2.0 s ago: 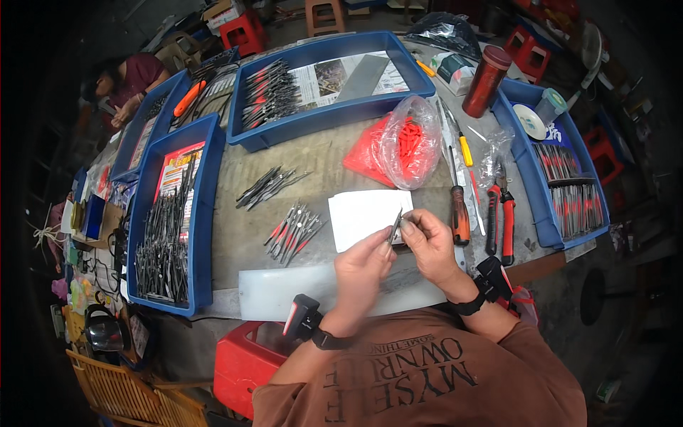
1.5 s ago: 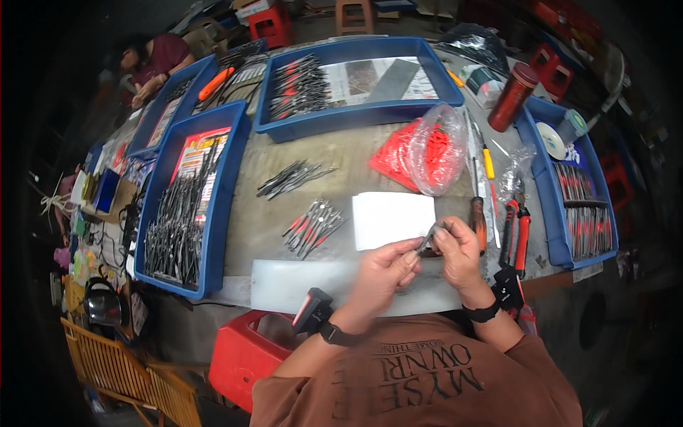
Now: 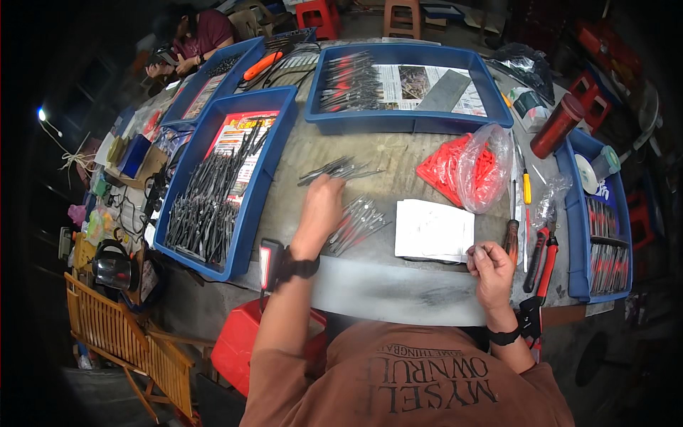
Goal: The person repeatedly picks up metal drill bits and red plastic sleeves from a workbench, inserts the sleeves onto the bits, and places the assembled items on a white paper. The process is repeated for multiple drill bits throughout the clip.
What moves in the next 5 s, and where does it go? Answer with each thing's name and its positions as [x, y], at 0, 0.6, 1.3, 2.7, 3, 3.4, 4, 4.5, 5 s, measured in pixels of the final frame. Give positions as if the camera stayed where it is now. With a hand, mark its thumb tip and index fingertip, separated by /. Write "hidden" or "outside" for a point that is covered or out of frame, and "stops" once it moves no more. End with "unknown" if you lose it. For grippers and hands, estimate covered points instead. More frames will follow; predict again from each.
slim dark metal bit: hidden hidden [441, 250] [434, 225] [431, 225] [424, 223] [433, 229] [443, 229] [458, 230]
red plastic sleeve: hidden hidden hidden [449, 245] [443, 250] [436, 253] [443, 245] [443, 244] [448, 249]
left hand: [340, 190]/[341, 189] [370, 207]/[367, 206] [426, 272]/[426, 265] [434, 258]/[435, 241] [428, 260]/[431, 242] [424, 259]/[431, 241] [435, 265]/[440, 236] [437, 266]/[436, 232] [437, 268]/[437, 256]
right hand: [477, 249]/[470, 251] [466, 252]/[463, 246] [484, 175]/[485, 165] [462, 236]/[455, 233] [455, 248]/[454, 235] [447, 260]/[448, 255] [442, 249]/[439, 257] [444, 249]/[434, 249] [451, 245]/[449, 239]

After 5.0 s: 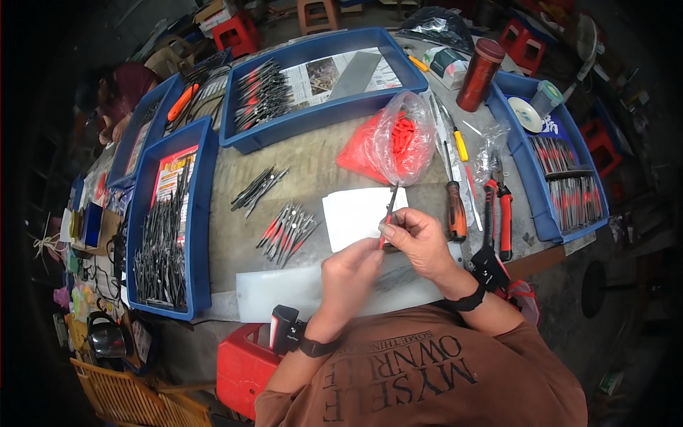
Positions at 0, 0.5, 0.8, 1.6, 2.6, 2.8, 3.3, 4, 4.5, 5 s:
orange and black screwdriver: [454, 194] [453, 193] [463, 162] [423, 154] [365, 188] [361, 197] [451, 163] [452, 187] stops
slim dark metal bit: [390, 209] [383, 205] [385, 209] [383, 212] hidden hidden [385, 210] [388, 212] [398, 231] [397, 238]
red plastic sleeve: [384, 232] [371, 215] [374, 215] [375, 217] hidden hidden [373, 218] [374, 221] [388, 242] hidden
left hand: [378, 253]/[377, 242] [354, 229]/[355, 222] [352, 231]/[357, 225] [353, 235]/[361, 227] [352, 231]/[357, 228] [351, 233]/[358, 231] [354, 230]/[355, 226] [351, 235]/[352, 232] [379, 249]/[380, 238] [385, 252]/[384, 240]
right hand: [384, 227]/[383, 221] [446, 195]/[458, 181] [458, 173]/[455, 153] [394, 160]/[407, 158] [345, 193]/[358, 190] [344, 194]/[355, 190] [439, 172]/[444, 144] [449, 191]/[462, 171] [410, 213]/[404, 212] [398, 223]/[395, 226]

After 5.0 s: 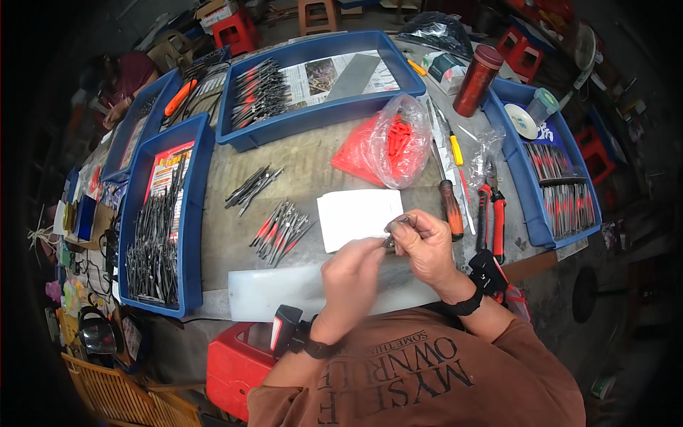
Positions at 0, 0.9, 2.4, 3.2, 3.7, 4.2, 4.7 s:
slim dark metal bit: [391, 239] [381, 224] [389, 232] [278, 228] hidden hidden hidden
left hand: [379, 253]/[378, 241] [369, 246]/[373, 227] [378, 249]/[383, 234] [281, 236]/[279, 221] [282, 231]/[276, 222] [250, 209]/[247, 208] [367, 258]/[367, 246]
right hand: [392, 225]/[389, 228] [378, 237]/[377, 231] [397, 228]/[393, 220] [407, 220]/[397, 222] [410, 221]/[401, 225] [411, 223]/[403, 226] [383, 233]/[378, 221]

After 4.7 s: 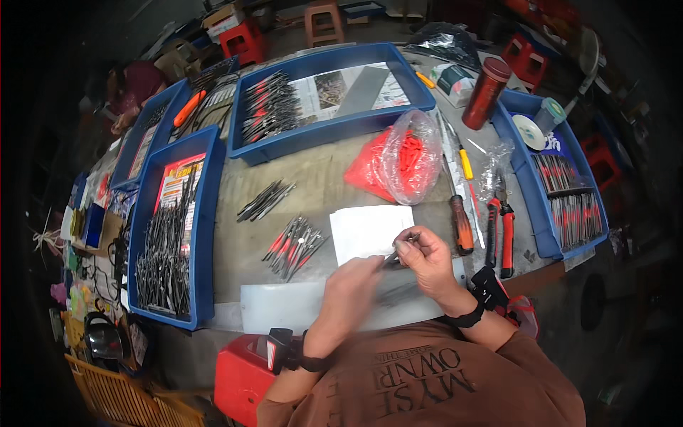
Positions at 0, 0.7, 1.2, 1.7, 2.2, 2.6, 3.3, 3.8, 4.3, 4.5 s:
orange and black screwdriver: [458, 207] [458, 207] [458, 207] [458, 207] [458, 207] [458, 207] [458, 207] [458, 207] [459, 206] [461, 182]
slim dark metal bit: [392, 257] [388, 257] [378, 246] [366, 228] [371, 229] [373, 233] [379, 232] [402, 231] [393, 226] [394, 227]
red plastic sleeve: hidden hidden hidden [398, 233] [382, 245] [380, 246] [383, 248] [391, 252] [381, 233] [383, 232]
left hand: [379, 274]/[379, 261] [377, 281]/[378, 273] [375, 274]/[377, 265] [375, 264]/[376, 248] [378, 266]/[378, 244] [381, 268]/[380, 246] [384, 273]/[374, 238] [377, 269]/[376, 261] [361, 244]/[363, 238] [362, 243]/[363, 239]
right hand: [396, 250]/[390, 238] [410, 163]/[404, 161] [411, 166]/[413, 164] [399, 224]/[392, 220] [384, 250]/[378, 246] [383, 255]/[377, 251] [384, 258]/[382, 259] [401, 242]/[398, 233] [455, 209]/[464, 196] [456, 194]/[453, 175]

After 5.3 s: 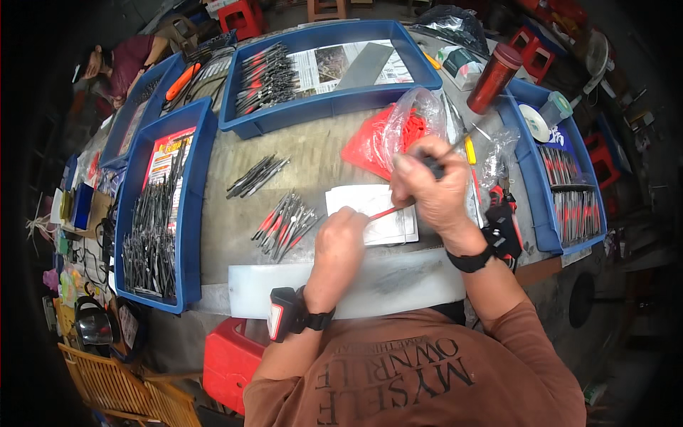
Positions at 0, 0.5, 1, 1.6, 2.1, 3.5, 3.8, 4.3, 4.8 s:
orange and black screwdriver: [432, 165] [408, 181] [382, 194] [457, 167] [460, 189] [472, 194] stops
slim dark metal bit: [390, 210] [383, 213] [387, 211] [391, 210] [393, 208] [405, 238] [402, 241] [402, 235] [396, 225]
left hand: [358, 226]/[364, 222] [360, 223]/[361, 221] [357, 225]/[361, 225] [359, 225]/[360, 223] [357, 224]/[357, 221] [391, 256]/[391, 244] [391, 256]/[390, 246] [391, 248]/[395, 233] [383, 245]/[387, 228]
right hand: [398, 158]/[410, 169] [380, 175]/[391, 183] [350, 191]/[361, 193] [435, 170]/[436, 157] [454, 198]/[471, 173] [410, 226]/[403, 227] [405, 226]/[402, 228] [404, 222]/[399, 222] [405, 230]/[397, 230]

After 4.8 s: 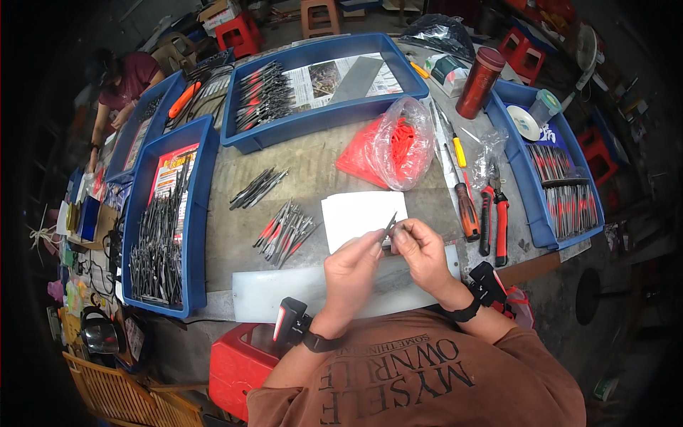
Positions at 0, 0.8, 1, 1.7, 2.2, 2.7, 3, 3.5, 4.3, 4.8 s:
slim dark metal bit: [388, 227] [392, 224] [387, 226] [398, 244] [379, 234] hidden hidden hidden hidden hidden
left hand: [377, 247]/[380, 231] [381, 247]/[381, 230] [378, 246]/[378, 230] [382, 259]/[392, 244] [356, 256]/[361, 240] [284, 231]/[284, 223] [267, 206]/[266, 200] [258, 206]/[260, 202] [267, 207]/[264, 206] [372, 257]/[373, 246]
right hand: [396, 231]/[390, 233] [388, 236]/[391, 242] [391, 233]/[387, 233] [406, 233]/[402, 233] [398, 239]/[396, 224] [414, 225]/[409, 221] [419, 227]/[412, 225] [418, 230]/[412, 228] [417, 237]/[410, 234] [391, 240]/[388, 230]

